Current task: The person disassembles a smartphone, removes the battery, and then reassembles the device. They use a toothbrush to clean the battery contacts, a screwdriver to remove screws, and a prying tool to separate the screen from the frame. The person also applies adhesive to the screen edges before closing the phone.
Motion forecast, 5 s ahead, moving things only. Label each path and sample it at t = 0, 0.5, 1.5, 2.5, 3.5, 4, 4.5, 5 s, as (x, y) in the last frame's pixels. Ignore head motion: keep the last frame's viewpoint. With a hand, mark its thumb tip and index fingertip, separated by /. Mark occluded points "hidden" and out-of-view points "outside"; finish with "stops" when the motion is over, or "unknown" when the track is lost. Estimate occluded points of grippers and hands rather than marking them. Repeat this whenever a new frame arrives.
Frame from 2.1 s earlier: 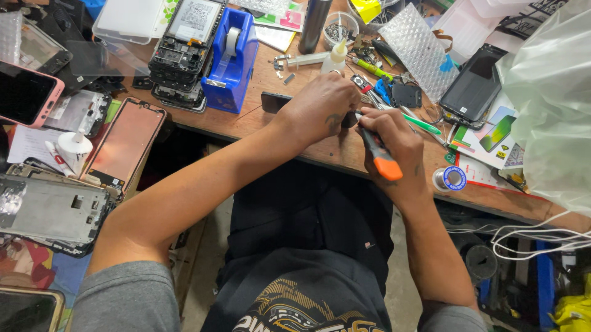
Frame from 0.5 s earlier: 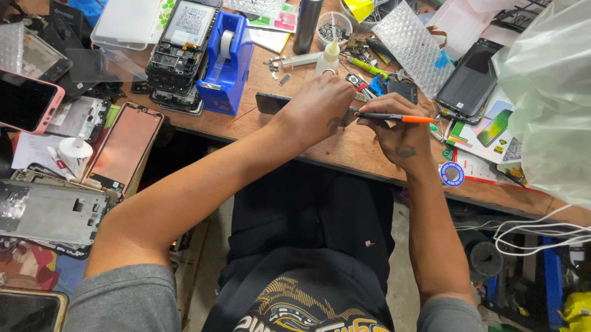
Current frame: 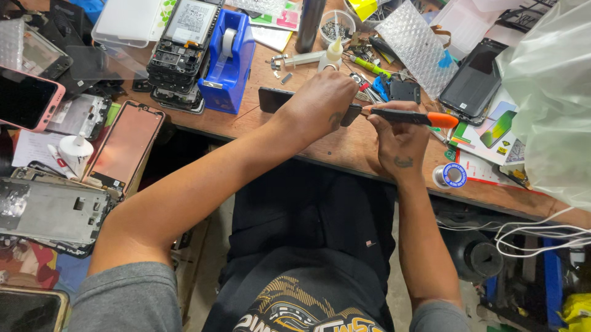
black smartphone: (307, 107) (306, 109) (303, 114) (305, 114) (306, 108) (313, 111) (318, 112) (324, 115)
orange and black prying tool: (411, 117) (404, 136) (397, 109) (403, 92) (401, 109) (410, 129) (414, 123) (418, 132)
left hand: (338, 109)/(340, 101) (336, 110)/(341, 102) (339, 119)/(344, 108) (337, 115)/(345, 110) (336, 146)/(350, 99) (341, 150)/(352, 94) (347, 147)/(355, 85) (357, 155)/(357, 89)
right hand: (370, 117)/(380, 108) (368, 125)/(382, 117) (366, 112)/(370, 107) (363, 111)/(368, 110) (362, 116)/(367, 111) (385, 115)/(381, 114) (388, 110)/(381, 109) (392, 119)/(387, 117)

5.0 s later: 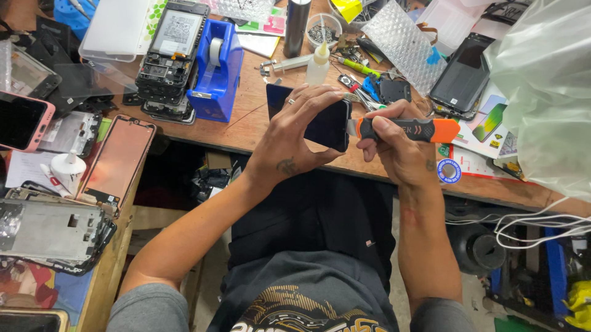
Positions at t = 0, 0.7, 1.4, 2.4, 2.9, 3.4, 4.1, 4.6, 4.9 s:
black smartphone: (311, 117) (312, 117) (305, 118) (302, 121) (297, 122) (299, 123) (295, 122) (302, 120) (299, 114)
orange and black prying tool: (406, 129) (409, 139) (398, 175) (413, 149) (387, 172) (403, 157) (399, 153) (401, 137) (404, 117)
left hand: (347, 156)/(342, 90) (343, 150)/(330, 90) (340, 144)/(331, 89) (339, 152)/(323, 100) (339, 144)/(324, 100) (338, 150)/(324, 104) (336, 148)/(320, 99) (340, 147)/(313, 91) (339, 132)/(289, 79)
right hand: (380, 118)/(375, 116) (382, 124)/(378, 119) (368, 150)/(377, 141) (379, 137)/(381, 131) (356, 148)/(366, 142) (363, 148)/(367, 139) (362, 142)/(363, 136) (376, 129)/(369, 125) (359, 108)/(359, 107)

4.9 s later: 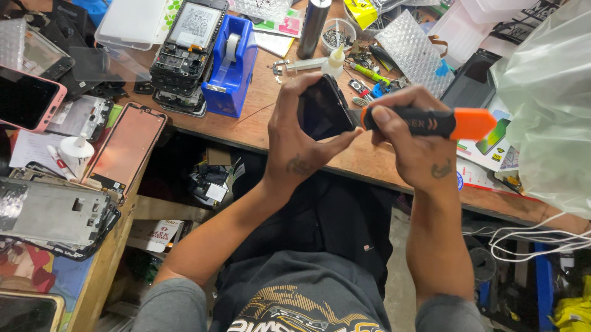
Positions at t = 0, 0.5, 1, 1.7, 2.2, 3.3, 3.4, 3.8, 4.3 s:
black smartphone: (321, 111) (313, 108) (311, 106) (310, 105) (297, 99) (295, 108) (293, 107) (293, 112) (296, 112)
orange and black prying tool: (425, 122) (410, 103) (413, 102) (409, 112) (384, 132) (377, 124) (374, 124) (380, 125) (378, 121)
left hand: (359, 131)/(316, 75) (334, 130)/(303, 74) (338, 129)/(301, 71) (336, 127)/(301, 72) (325, 120)/(284, 67) (321, 128)/(279, 74) (321, 127)/(285, 82) (310, 133)/(289, 90) (325, 123)/(308, 103)
right hand: (382, 110)/(380, 109) (355, 102)/(363, 102) (361, 94)/(364, 98) (356, 104)/(361, 104) (338, 116)/(347, 113) (336, 111)/(336, 113) stops

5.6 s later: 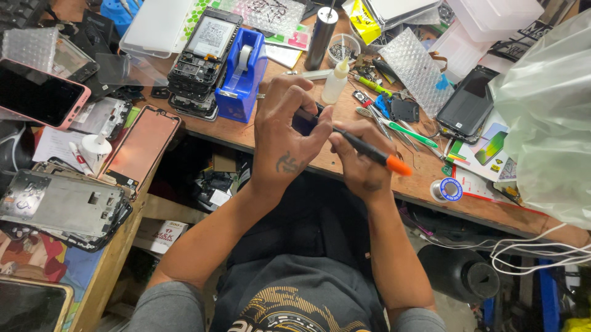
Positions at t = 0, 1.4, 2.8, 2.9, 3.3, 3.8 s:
orange and black prying tool: (368, 150) (372, 141) (357, 157) (360, 152) (361, 150) (354, 157)
right hand: (334, 135)/(339, 130) (342, 125)/(340, 132) (327, 143)/(331, 144) (331, 139)/(331, 144) (331, 138)/(330, 145) (326, 145)/(325, 149)

